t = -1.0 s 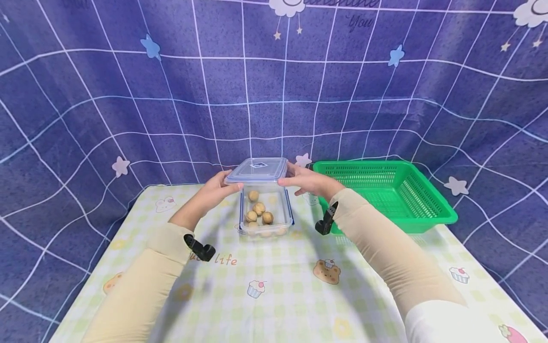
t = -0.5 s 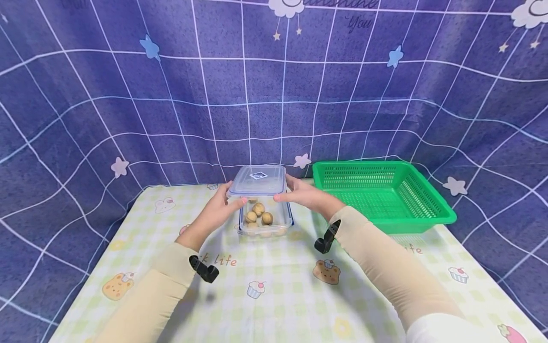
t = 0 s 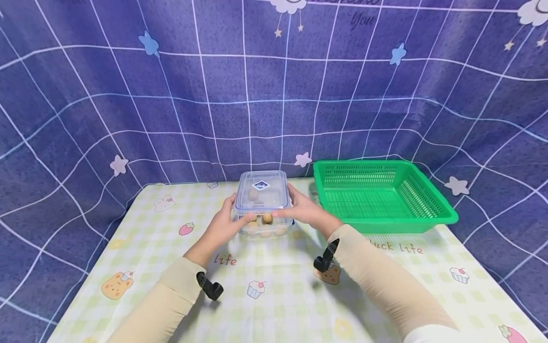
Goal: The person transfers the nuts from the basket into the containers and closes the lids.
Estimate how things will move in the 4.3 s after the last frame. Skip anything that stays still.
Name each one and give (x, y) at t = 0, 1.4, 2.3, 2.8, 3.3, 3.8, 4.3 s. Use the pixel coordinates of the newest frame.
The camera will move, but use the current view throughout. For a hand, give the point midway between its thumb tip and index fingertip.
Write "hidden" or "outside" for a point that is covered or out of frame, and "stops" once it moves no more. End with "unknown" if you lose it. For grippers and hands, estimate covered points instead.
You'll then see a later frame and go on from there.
left hand: (238, 203) (243, 215) (238, 210) (236, 206) (238, 209) (237, 207) (235, 205)
right hand: (271, 196) (276, 209) (279, 200) (283, 200) (281, 203) (282, 202) (281, 197)

